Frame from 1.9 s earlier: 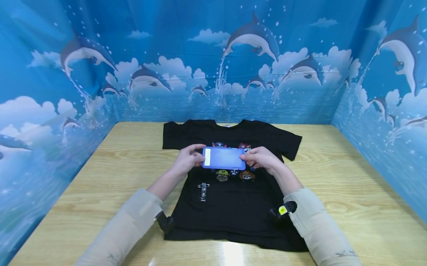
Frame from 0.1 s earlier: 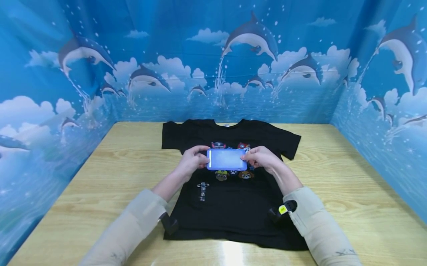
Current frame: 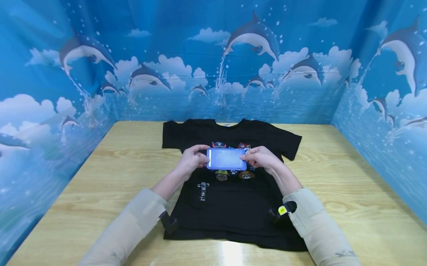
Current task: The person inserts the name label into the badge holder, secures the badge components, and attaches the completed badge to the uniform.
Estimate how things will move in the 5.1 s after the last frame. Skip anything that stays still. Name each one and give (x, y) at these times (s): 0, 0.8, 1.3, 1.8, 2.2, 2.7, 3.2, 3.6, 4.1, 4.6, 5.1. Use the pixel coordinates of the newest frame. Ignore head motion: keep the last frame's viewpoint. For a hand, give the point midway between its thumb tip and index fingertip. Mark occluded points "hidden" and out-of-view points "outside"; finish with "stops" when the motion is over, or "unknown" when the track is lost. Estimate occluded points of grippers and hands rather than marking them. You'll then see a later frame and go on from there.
right hand: (244, 159) (243, 153) (242, 153) (242, 155) (241, 156) (241, 156) (241, 157) (239, 157) (239, 157) (238, 156) (235, 156)

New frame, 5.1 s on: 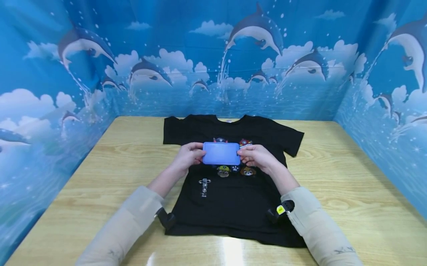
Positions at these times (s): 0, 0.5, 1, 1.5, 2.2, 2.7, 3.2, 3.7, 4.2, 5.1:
blue badge holder with name label: (222, 154) (212, 145) (209, 144) (209, 144) (211, 144) (210, 144) (210, 145) (209, 144) (209, 145) (212, 148)
metal badge clip with safety pin: (205, 186) (205, 186) (205, 186) (205, 186) (204, 187) (207, 188) (210, 186) (221, 172) (236, 160) (236, 149)
left hand: (204, 148) (195, 143) (192, 141) (192, 140) (194, 141) (193, 141) (192, 141) (191, 141) (192, 142) (194, 144)
right hand: (237, 153) (228, 161) (210, 170) (203, 178) (202, 186) (206, 189) (209, 187) (220, 172) (233, 162) (240, 149)

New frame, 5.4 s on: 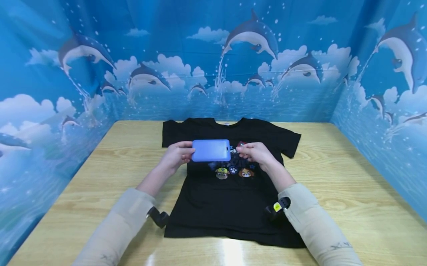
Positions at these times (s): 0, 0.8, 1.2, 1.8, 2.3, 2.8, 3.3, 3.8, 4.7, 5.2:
blue badge holder with name label: (211, 151) (211, 151) (211, 151) (209, 150) (208, 148) (208, 147) (209, 148) (213, 150) (217, 164) (219, 165)
metal badge clip with safety pin: (234, 151) (233, 150) (233, 151) (233, 147) (234, 144) (233, 141) (234, 138) (235, 134) (223, 140) (221, 141)
left hand: (194, 146) (193, 147) (193, 147) (191, 146) (190, 145) (191, 145) (191, 147) (196, 158) (206, 159) (217, 154)
right hand: (237, 150) (235, 149) (235, 149) (232, 146) (229, 146) (228, 145) (228, 143) (229, 138) (221, 149) (220, 149)

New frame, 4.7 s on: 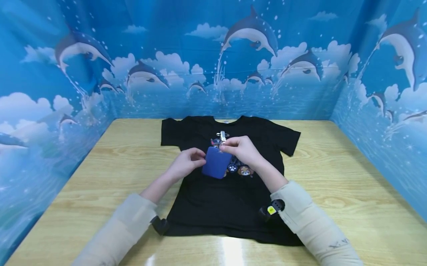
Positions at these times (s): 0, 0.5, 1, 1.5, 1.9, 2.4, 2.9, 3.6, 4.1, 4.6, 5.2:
metal badge clip with safety pin: (222, 138) (220, 140) (215, 141) (215, 143) (217, 144) (220, 141) (222, 139) (221, 140) (221, 139) (220, 139) (220, 143)
left hand: (205, 158) (216, 152) (218, 153) (218, 152) (220, 157) (221, 152) (222, 148) (221, 148) (221, 147) (221, 148) (222, 152)
right hand: (220, 147) (219, 148) (216, 147) (219, 143) (216, 145) (219, 139) (221, 135) (221, 136) (220, 136) (220, 137) (218, 139)

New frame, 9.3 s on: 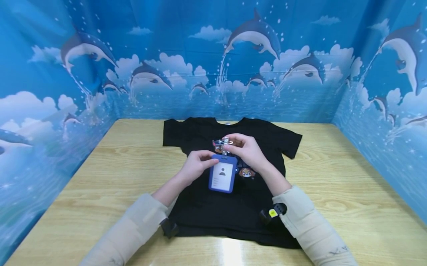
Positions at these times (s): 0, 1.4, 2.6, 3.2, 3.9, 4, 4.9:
blue badge holder with name label: (223, 174) (223, 164) (225, 163) (222, 162) (221, 160) (221, 160) (224, 162)
left hand: (218, 159) (219, 140) (218, 138) (222, 142) stops

